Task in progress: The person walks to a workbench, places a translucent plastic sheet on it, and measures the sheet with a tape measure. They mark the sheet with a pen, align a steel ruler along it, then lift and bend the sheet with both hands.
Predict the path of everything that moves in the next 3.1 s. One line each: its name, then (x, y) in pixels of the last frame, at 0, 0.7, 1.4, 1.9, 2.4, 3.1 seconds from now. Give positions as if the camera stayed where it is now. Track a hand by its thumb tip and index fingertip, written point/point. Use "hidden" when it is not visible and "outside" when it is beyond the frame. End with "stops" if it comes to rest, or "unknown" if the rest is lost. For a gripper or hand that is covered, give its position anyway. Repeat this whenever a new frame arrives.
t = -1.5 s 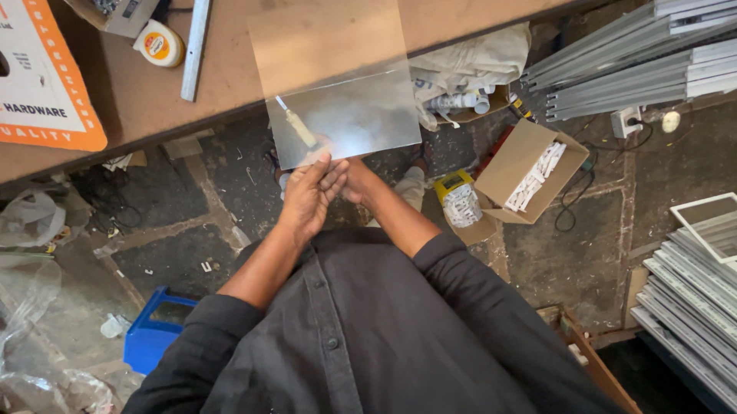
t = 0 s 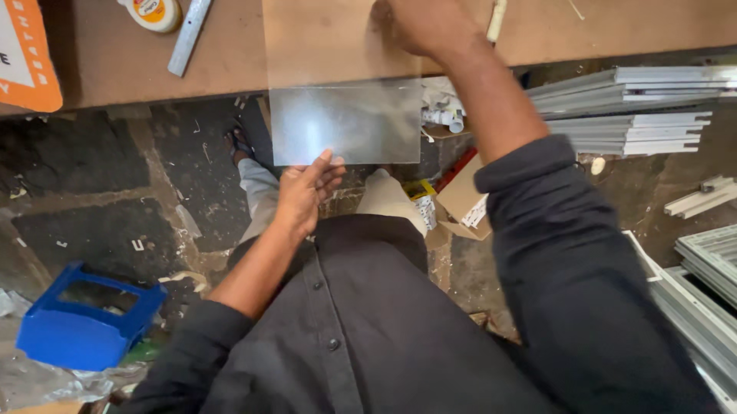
narrow translucent sheet piece: (346, 123) (312, 161) (331, 77) (348, 49) (346, 56) (341, 48)
left hand: (323, 155)/(327, 158) (296, 187)/(300, 183) (290, 98)/(300, 104) (266, 59)/(273, 40) (271, 70)/(276, 50) (271, 57)/(277, 40)
right hand: (389, 23)/(379, 14) (398, 29)/(378, 11) (400, 97)/(397, 85) (415, 68)/(412, 58) (399, 61)/(401, 61) (411, 56)/(417, 53)

